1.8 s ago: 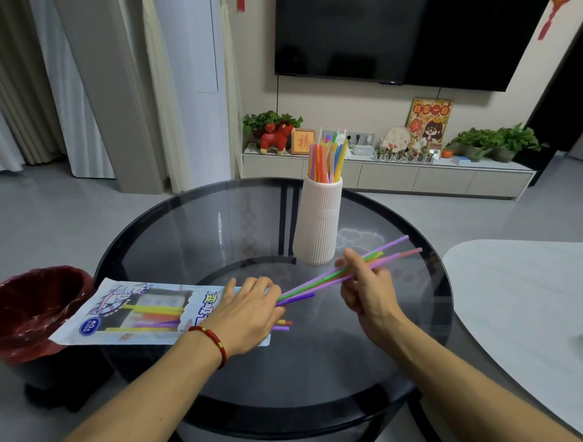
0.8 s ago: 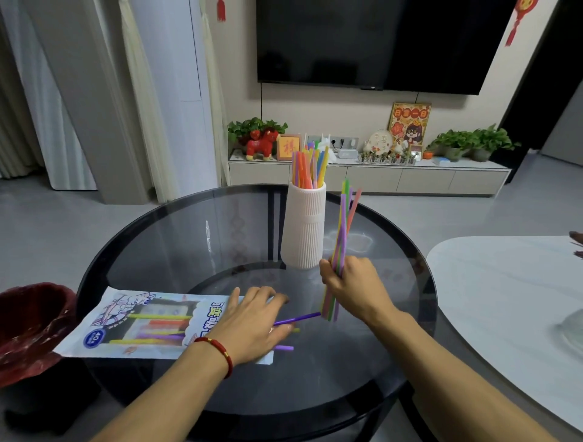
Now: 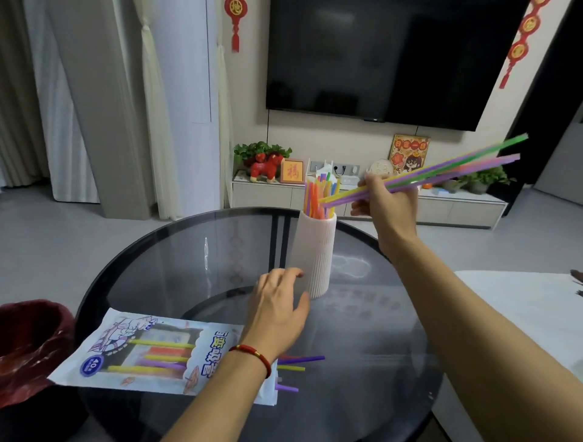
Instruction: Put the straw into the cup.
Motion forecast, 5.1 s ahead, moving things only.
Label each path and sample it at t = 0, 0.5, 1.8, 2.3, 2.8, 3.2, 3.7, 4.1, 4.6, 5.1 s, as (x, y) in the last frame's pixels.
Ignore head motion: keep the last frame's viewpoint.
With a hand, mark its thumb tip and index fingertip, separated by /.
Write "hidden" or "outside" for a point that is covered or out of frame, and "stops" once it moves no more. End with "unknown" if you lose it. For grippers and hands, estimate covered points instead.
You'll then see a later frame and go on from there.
light blue plastic straw package: (169, 355) (169, 355) (169, 355) (169, 355) (179, 348) (181, 346) (174, 346) (172, 343) (174, 351) (165, 348)
bunch of green, lilac, pink and yellow straws: (421, 178) (340, 162) (315, 196) hidden hidden hidden hidden hidden hidden hidden
bunch of dark purple, orange, yellow and pink straws: (232, 362) (232, 362) (232, 362) (232, 362) (232, 362) (240, 352) (298, 341) (324, 314) (350, 302) (370, 247)
left hand: (305, 290)/(302, 269) (305, 285)/(300, 261) (292, 294)/(288, 264) (296, 349)/(286, 300) (267, 398)/(276, 307) (265, 384)/(275, 304) (290, 353)/(284, 326) (287, 322)/(277, 332) (297, 339)/(286, 337) (287, 356)/(289, 342)
right hand: (366, 181)/(359, 189) (318, 188)/(327, 201) (307, 184)/(305, 149) (310, 242)/(305, 246) (274, 365)/(287, 355) (274, 364)/(288, 358) (344, 347)/(353, 357) (413, 282)/(346, 311) (318, 301)/(311, 318) (354, 256)/(355, 274)

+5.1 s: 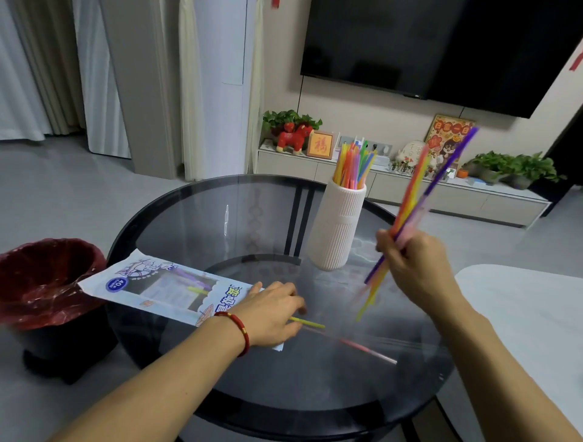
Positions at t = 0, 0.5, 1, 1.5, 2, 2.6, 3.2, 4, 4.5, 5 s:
bunch of dark purple, orange, yellow and pink straws: (407, 219) (378, 233) (377, 238) (384, 212) (391, 244) (428, 256) (469, 142) (373, 134) (363, 149) (346, 171)
left hand: (300, 320)/(304, 308) (299, 320)/(303, 307) (302, 321)/(304, 305) (355, 263)/(367, 272) (340, 282)/(344, 260) (315, 285)/(323, 273) (297, 274)/(306, 264) (304, 267)/(312, 257) stops
right hand: (382, 230)/(381, 249) (361, 236)/(361, 254) (362, 233)/(361, 256) (350, 213)/(345, 227) (363, 232)/(365, 260) (401, 241)/(388, 258) (429, 145)/(411, 160) (358, 148)/(369, 161) (363, 128)/(374, 117) (361, 134)/(363, 162)

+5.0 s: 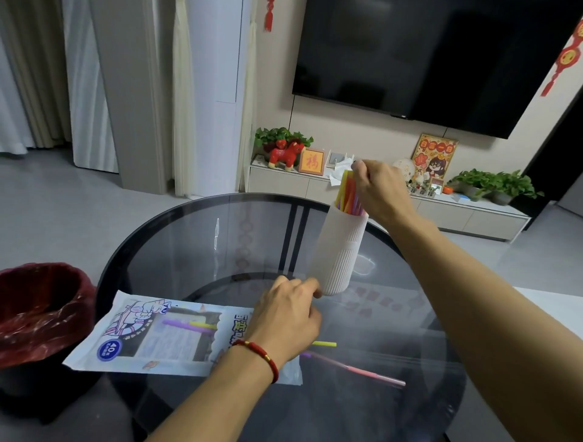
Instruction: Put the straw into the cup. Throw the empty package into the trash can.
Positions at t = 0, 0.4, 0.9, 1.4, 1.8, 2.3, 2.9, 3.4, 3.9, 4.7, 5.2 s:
light blue plastic straw package: (188, 337) (188, 337) (212, 346) (245, 268) (250, 269) (208, 321) (194, 327) stops
bunch of yellow, lilac and pink straws: (268, 342) (268, 342) (284, 344) (288, 316) (323, 357) (347, 337) (376, 253) (381, 284) (458, 190) (361, 189) hidden
left hand: (312, 300)/(319, 286) (279, 400)/(293, 305) (289, 383)/(304, 306) (283, 332)/(343, 287) (289, 330)/(346, 279) (282, 367)/(299, 288) (347, 306)/(345, 325) (291, 313)/(302, 301) (303, 313)/(303, 304) (301, 314)/(300, 307) (312, 326)/(302, 297)
right hand: (363, 161)/(366, 188) (374, 213)/(366, 215) (339, 356)/(350, 354) (321, 341)/(320, 340) (308, 331)/(318, 362) (351, 338)/(377, 358) (365, 296)/(370, 299) (358, 310)/(360, 321) (394, 200)/(383, 209) (349, 173)/(376, 152) (341, 190)/(349, 167)

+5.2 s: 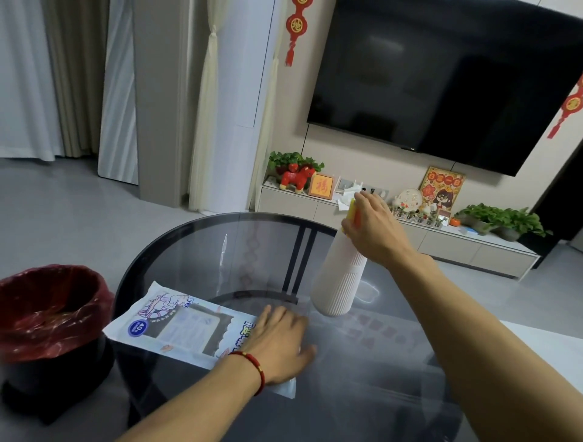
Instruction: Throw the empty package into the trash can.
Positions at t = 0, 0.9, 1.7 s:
light blue plastic straw package: (204, 335) (161, 339) (43, 297)
left hand: (313, 344)/(305, 316) (231, 374)/(262, 327) outside/(2, 285)
right hand: (348, 217)/(357, 197) (260, 337)/(250, 336) (77, 278)/(81, 270)

